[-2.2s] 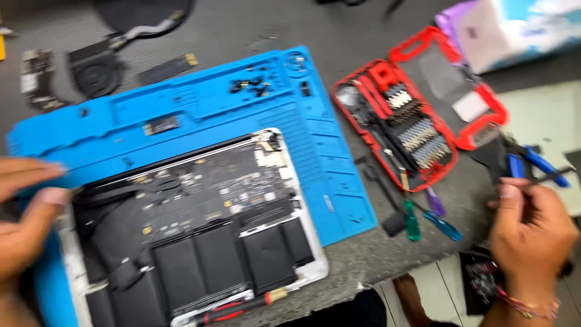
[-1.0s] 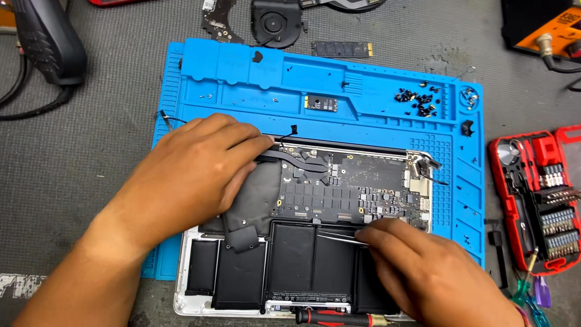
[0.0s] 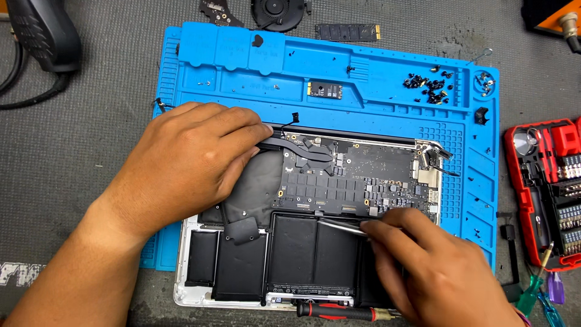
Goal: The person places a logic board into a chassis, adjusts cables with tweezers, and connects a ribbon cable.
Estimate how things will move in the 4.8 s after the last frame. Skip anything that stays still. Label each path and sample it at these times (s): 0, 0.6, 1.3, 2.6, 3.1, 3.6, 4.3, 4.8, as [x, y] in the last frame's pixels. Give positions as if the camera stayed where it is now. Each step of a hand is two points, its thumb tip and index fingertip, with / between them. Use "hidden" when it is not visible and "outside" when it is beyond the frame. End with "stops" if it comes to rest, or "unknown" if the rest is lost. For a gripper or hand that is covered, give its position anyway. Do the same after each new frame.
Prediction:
metal tweezers: [351, 230] [347, 221] [388, 232] [360, 233] [384, 216] [393, 231] [367, 229] [394, 227]
left hand: [252, 147]/[266, 132] [254, 147]/[267, 130] [242, 147]/[265, 138] [242, 143]/[268, 137] [245, 144]/[267, 140] [249, 144]/[266, 140] [239, 153]/[265, 146] [242, 155]/[267, 147]
right hand: [375, 250]/[365, 225] [369, 236]/[354, 218] [415, 252]/[408, 232] [398, 253]/[374, 235] [406, 229]/[398, 212] [423, 260]/[405, 227] [404, 251]/[380, 232] [418, 244]/[409, 227]

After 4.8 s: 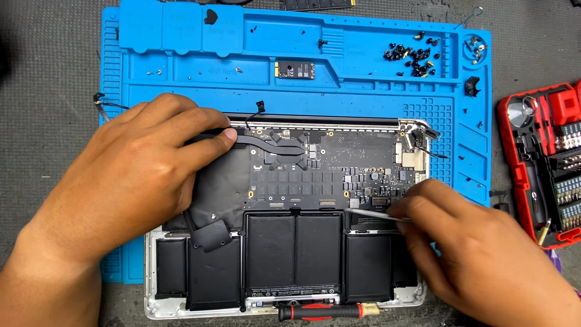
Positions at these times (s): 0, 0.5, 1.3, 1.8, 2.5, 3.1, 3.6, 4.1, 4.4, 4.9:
metal tweezers: [378, 215] [366, 218] [357, 232] [486, 188] [423, 227] [408, 219] [407, 217] [392, 213] [392, 212] [399, 216]
left hand: [200, 151]/[228, 139] [252, 170]/[244, 133] [265, 182]/[255, 135] [257, 184]/[249, 136] [234, 184]/[250, 124] [236, 143]/[238, 127] [233, 124]/[237, 118] [234, 113]/[238, 104] stops
right hand: [404, 232]/[394, 214] [395, 242]/[375, 221] [391, 250]/[379, 237] [500, 196]/[501, 189] [444, 242]/[427, 227] [420, 232]/[408, 222] [422, 230]/[415, 219] [417, 224]/[414, 221] [417, 222]/[414, 217] [424, 223]/[438, 251]

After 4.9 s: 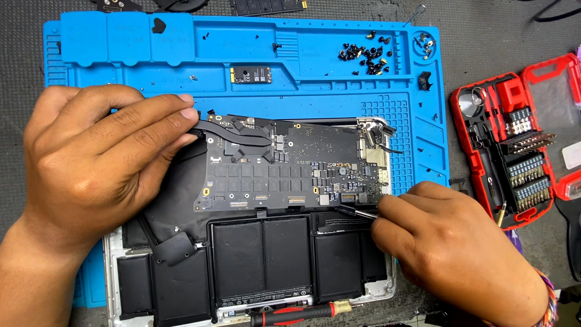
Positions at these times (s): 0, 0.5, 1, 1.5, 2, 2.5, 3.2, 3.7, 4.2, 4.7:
black logic board with heat pipe: [289, 164] [284, 167] [279, 168] [279, 168] [275, 171] [278, 167] [277, 169] [282, 175] [281, 177] [276, 179]
metal tweezers: [365, 213] [362, 212] [327, 214] [307, 215] [324, 212] [312, 211] [354, 189] [434, 134] [395, 136] [396, 142]
left hand: [186, 121]/[192, 117] [187, 128]/[195, 137] [187, 132]/[193, 141] [196, 152]/[196, 141] [212, 178]/[198, 128] [219, 193]/[213, 133] [219, 207]/[213, 149] [184, 160]/[193, 135] [172, 162]/[213, 148] [165, 164]/[210, 149]
right hand: [387, 219]/[402, 244] [389, 225]/[395, 231] [372, 236]/[341, 213] [328, 221]/[324, 212] [354, 225]/[335, 212] [338, 220]/[328, 213] [373, 206]/[369, 193] [404, 158]/[411, 122] [394, 134]/[393, 131] [400, 143]/[400, 135]

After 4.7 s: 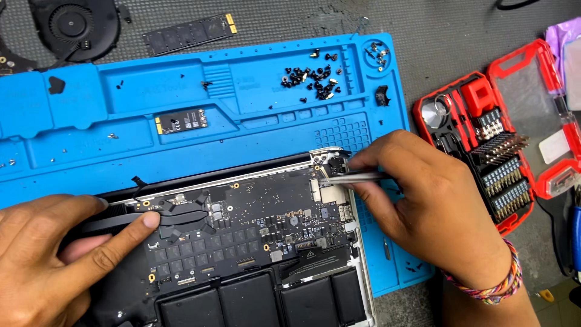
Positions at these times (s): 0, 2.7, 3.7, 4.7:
metal tweezers: [356, 178] [392, 208] [388, 204] [374, 220]
right hand: [360, 178]/[359, 169] [373, 220]/[368, 203] [404, 217]/[390, 204] [392, 235]/[378, 215]

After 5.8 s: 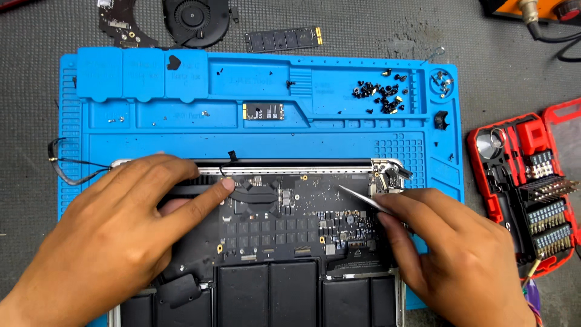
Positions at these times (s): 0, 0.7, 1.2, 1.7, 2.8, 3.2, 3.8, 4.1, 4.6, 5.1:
black logic board with heat pipe: [298, 215] [299, 234] hidden hidden [292, 211] [294, 210] [292, 215] stops
metal tweezers: [367, 200] [386, 197] [455, 293] [423, 215] [429, 165] [411, 187] [338, 260] [336, 259] [334, 267] [324, 271]
left hand: [185, 209]/[223, 183] [211, 235]/[195, 229] unknown
right hand: [386, 213]/[383, 197] [421, 196]/[407, 178] [510, 280]/[484, 272] [438, 223]/[436, 200] [451, 176]/[447, 170] [433, 193]/[437, 190] [357, 278]/[355, 261] [358, 280]/[350, 261] [350, 286]/[348, 269] [341, 284]/[340, 274]

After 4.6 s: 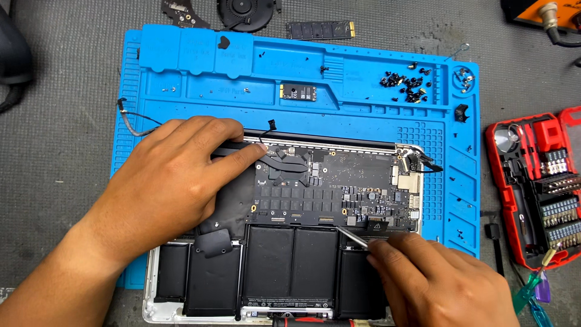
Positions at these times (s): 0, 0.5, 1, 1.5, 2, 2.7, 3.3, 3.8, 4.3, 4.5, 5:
metal tweezers: [360, 241] [350, 242] [352, 241] [343, 234] [348, 235] [343, 229] [340, 234] [332, 238] [320, 230] [316, 229] [302, 230]
left hand: [199, 182]/[255, 147] [210, 172]/[256, 148] [208, 176]/[256, 148] [211, 172]/[255, 147] [210, 171]/[256, 148] [210, 173]/[259, 145] [216, 169]/[257, 147] [213, 177]/[254, 149] [214, 174]/[254, 148] [214, 171]/[253, 148] [215, 170]/[252, 149]
right hand: [374, 259]/[373, 244] [367, 255]/[366, 245] [363, 260]/[363, 241] [361, 258]/[352, 233] [368, 248]/[354, 232] [375, 249]/[353, 233] [370, 262]/[349, 236] [361, 262]/[345, 234] [342, 255]/[330, 226] [338, 255]/[327, 226] [329, 250]/[310, 228]

